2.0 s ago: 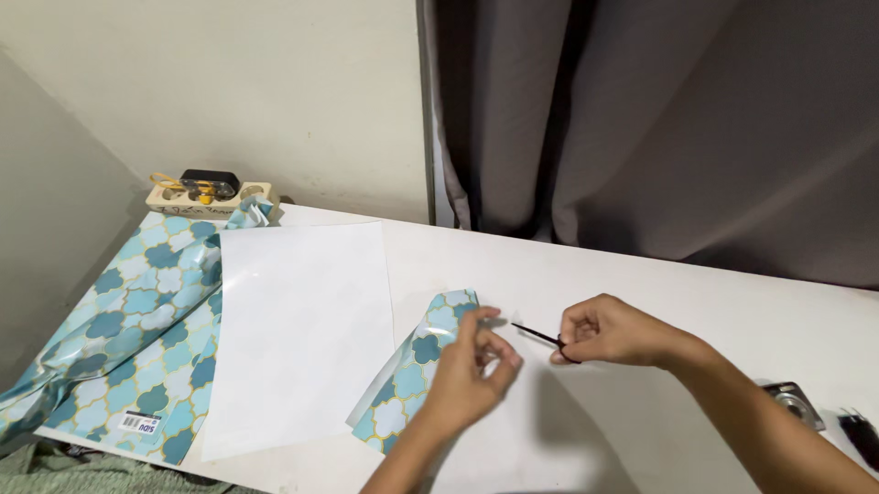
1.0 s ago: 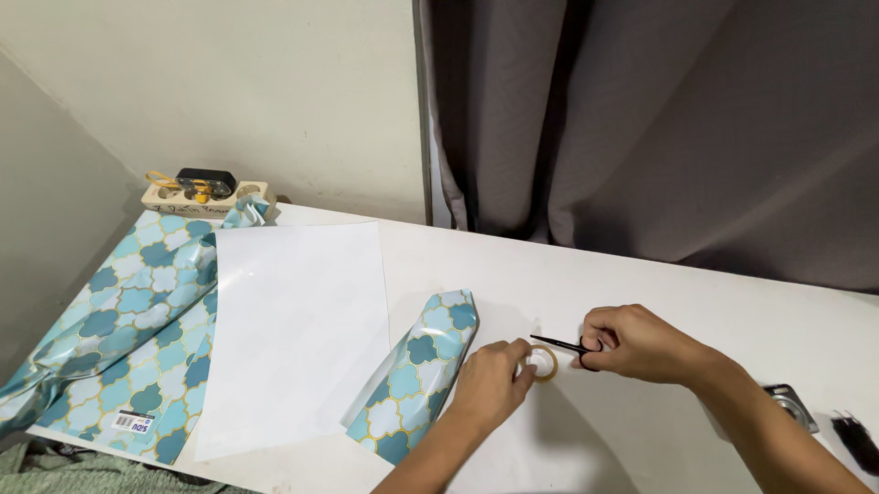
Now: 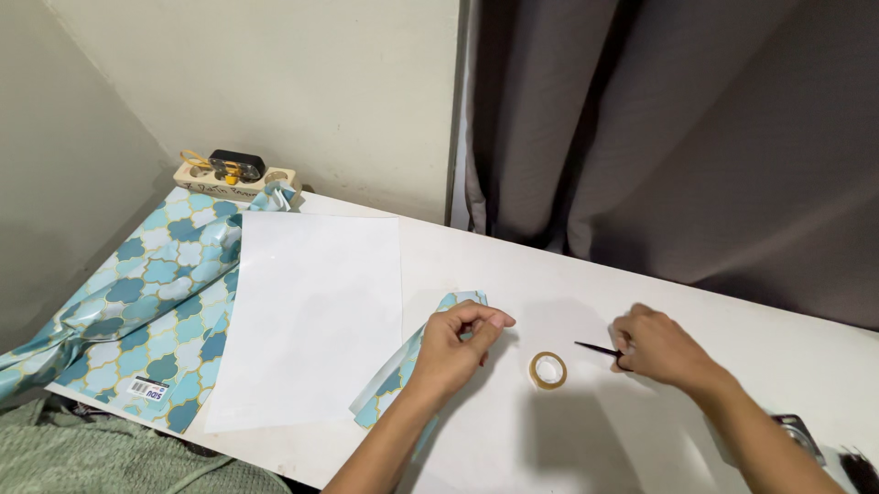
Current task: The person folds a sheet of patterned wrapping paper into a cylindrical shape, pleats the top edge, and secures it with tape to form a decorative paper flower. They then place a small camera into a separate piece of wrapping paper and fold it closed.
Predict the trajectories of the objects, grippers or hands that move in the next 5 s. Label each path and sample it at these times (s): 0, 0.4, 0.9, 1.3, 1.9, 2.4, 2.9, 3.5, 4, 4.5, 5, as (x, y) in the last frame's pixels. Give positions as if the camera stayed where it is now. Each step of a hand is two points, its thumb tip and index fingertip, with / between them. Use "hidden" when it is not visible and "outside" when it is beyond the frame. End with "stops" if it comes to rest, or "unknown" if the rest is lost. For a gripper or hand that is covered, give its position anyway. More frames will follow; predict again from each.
teal patterned wrapping paper packet: (401, 373) (401, 373) (432, 364) (434, 365) (432, 370) (458, 371) (458, 373) (457, 376) (452, 376) stops
left hand: (501, 320)/(509, 326) (492, 328)/(501, 326) (464, 302)/(460, 278) (471, 335)/(472, 311) (471, 333)/(467, 310) (479, 331)/(467, 308) (479, 328)/(461, 314) (479, 330)/(456, 315) (477, 331)/(446, 297) stops
right hand: (620, 368)/(636, 354) (538, 323)/(529, 312) (506, 284)/(505, 288) (481, 320)/(499, 271) (480, 312)/(492, 267) (476, 307)/(473, 275) (465, 305)/(471, 316) (469, 316)/(465, 320) (471, 311)/(470, 317) stops

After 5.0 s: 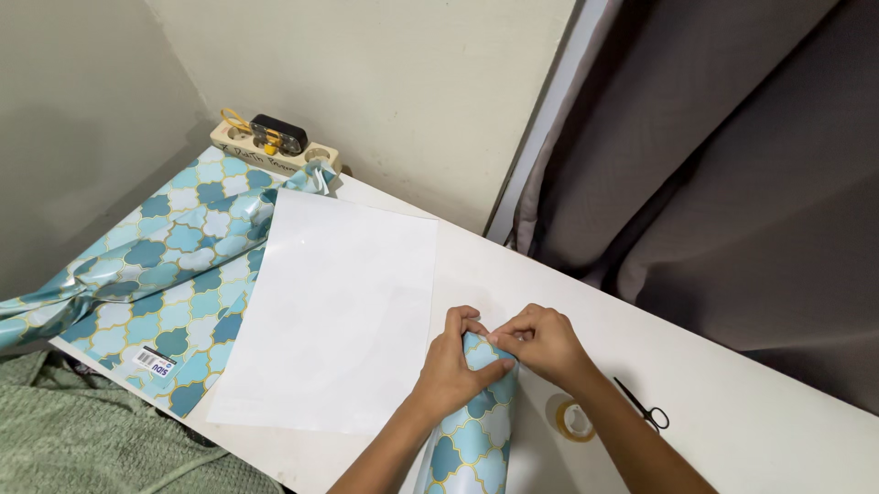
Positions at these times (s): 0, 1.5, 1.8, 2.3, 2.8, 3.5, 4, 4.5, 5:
teal patterned wrapping paper packet: (472, 420) (527, 377) (495, 332) (494, 316) (505, 309) (511, 321) (516, 336) (517, 356) (514, 340)
left hand: (510, 367)/(477, 314) (489, 442)/(503, 347) (510, 401)/(489, 320) (524, 381)/(486, 327) (519, 363)/(472, 303) (512, 368)/(486, 308) (518, 318)/(507, 280) (514, 350)/(505, 315) (511, 358)/(494, 323)
right hand: (494, 341)/(498, 336) (561, 310)/(525, 326) (520, 410)/(529, 289) (506, 343)/(518, 289) (505, 369)/(509, 312) (538, 327)/(543, 293) (534, 302)/(529, 291) (541, 326)/(533, 303) (526, 364)/(522, 332)

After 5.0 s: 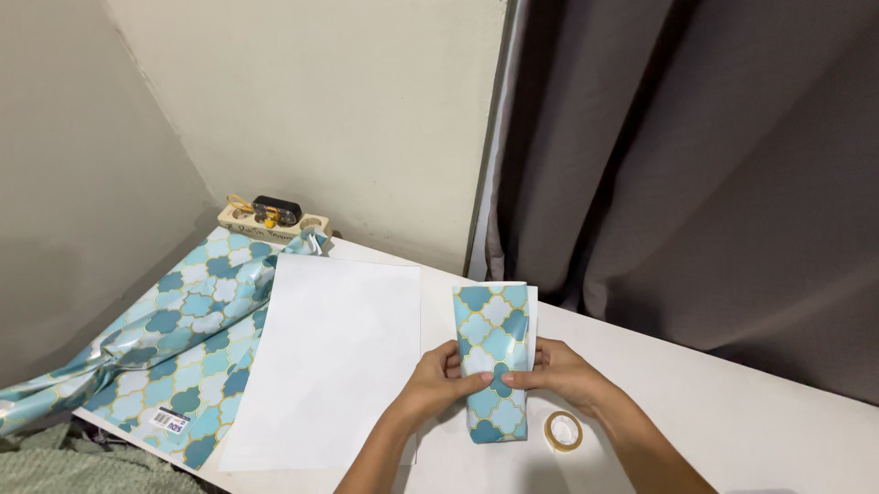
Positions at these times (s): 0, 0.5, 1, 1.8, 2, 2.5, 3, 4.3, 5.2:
teal patterned wrapping paper packet: (494, 361) (494, 364) (497, 367) (487, 387) (483, 387) (474, 357) (478, 346) (526, 369) (506, 347)
left hand: (491, 376)/(476, 349) (488, 371)/(477, 352) (509, 378)/(493, 347) (494, 408)/(490, 372) (489, 412)/(487, 377) (492, 371)/(479, 353) (497, 349)/(480, 331) (519, 447)/(515, 364) (517, 409)/(493, 344)
right hand: (506, 380)/(503, 355) (531, 371)/(506, 352) (525, 364)/(510, 368) (539, 354)/(533, 346) (534, 347)/(532, 346) (520, 342)/(523, 332) (503, 350)/(504, 349) (582, 341)/(550, 349) (541, 377)/(525, 345)

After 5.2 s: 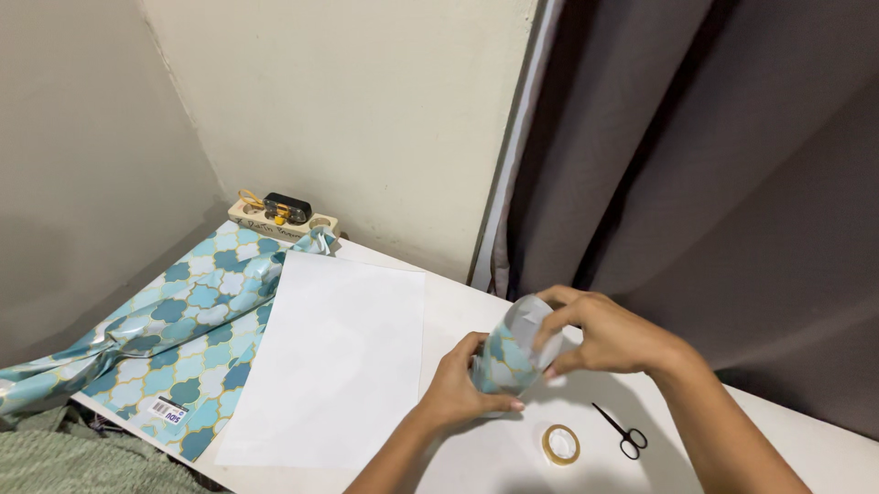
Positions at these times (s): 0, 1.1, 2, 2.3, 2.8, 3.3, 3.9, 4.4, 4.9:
teal patterned wrapping paper packet: (514, 350) (522, 358) (510, 370) (510, 370) (513, 365) (517, 358) (507, 362) stops
left hand: (522, 412)/(500, 347) (507, 392)/(498, 355) (491, 377)/(493, 366) (482, 375)/(491, 361) (508, 386)/(501, 350) (512, 393)/(504, 359) (501, 376)/(503, 366) (487, 369)/(492, 357) (473, 366)/(474, 359)
right hand: (549, 380)/(534, 350) (509, 393)/(515, 352) (515, 379)/(515, 365) (519, 378)/(518, 369) (566, 391)/(547, 361) (557, 385)/(537, 351) (522, 392)/(523, 331) (515, 378)/(517, 363) (515, 379)/(521, 366)

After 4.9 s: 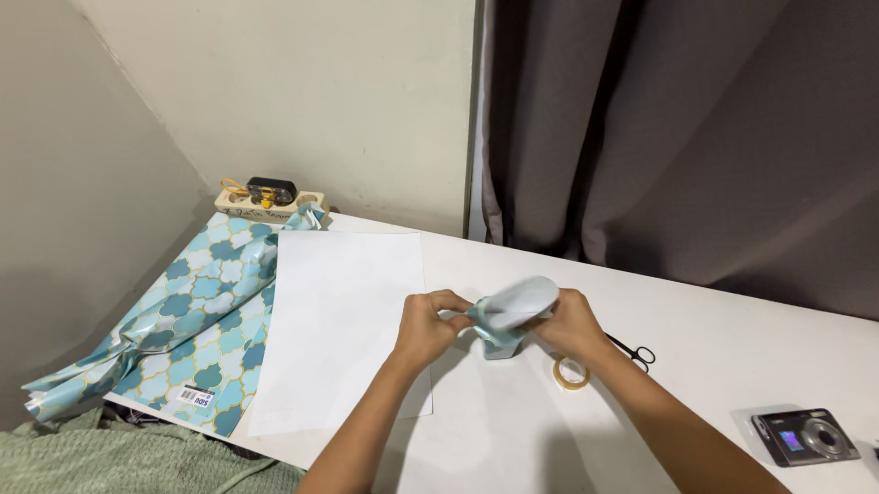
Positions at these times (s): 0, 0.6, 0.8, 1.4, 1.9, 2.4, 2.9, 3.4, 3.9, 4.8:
left hand: (472, 320)/(473, 314) (473, 299)/(461, 313) (477, 300)/(466, 296) (497, 326)/(483, 294) (494, 321)/(488, 307) (493, 323)/(488, 308) (489, 285)/(485, 282) (485, 269)/(486, 267) (474, 280)/(488, 267) (469, 284)/(485, 276)
right hand: (515, 326)/(521, 313) (506, 325)/(521, 311) (507, 327)/(521, 314) (512, 320)/(514, 308) (519, 312)/(516, 306) (542, 263)/(533, 257) (523, 279)/(518, 269) (512, 270)/(502, 258) (523, 279)/(510, 270) (535, 284)/(521, 279)

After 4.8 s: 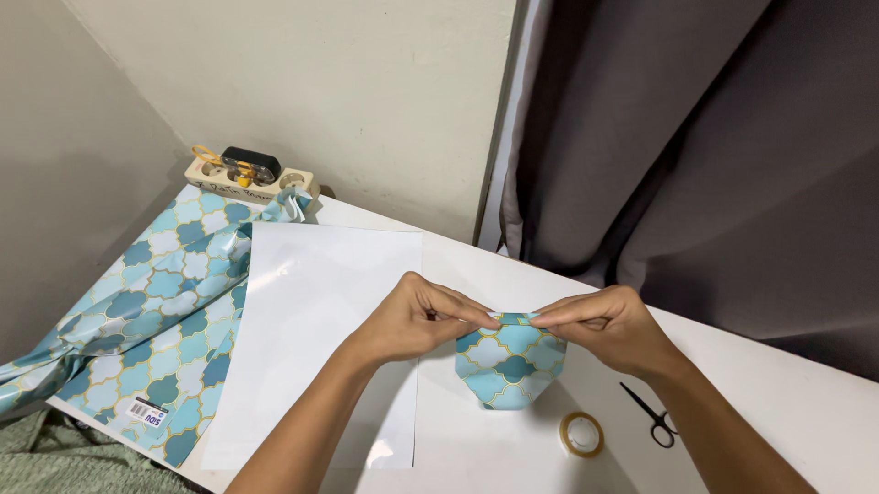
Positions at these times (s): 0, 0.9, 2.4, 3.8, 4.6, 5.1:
left hand: (472, 328)/(492, 323) (473, 311)/(487, 309) (478, 317)/(483, 308) (484, 322)/(478, 320) (493, 325)/(503, 310) (476, 328)/(499, 323)
right hand: (552, 327)/(536, 320) (551, 322)/(546, 304) (548, 315)/(544, 300) (551, 315)/(547, 313) (532, 327)/(521, 309) (525, 335)/(518, 324)

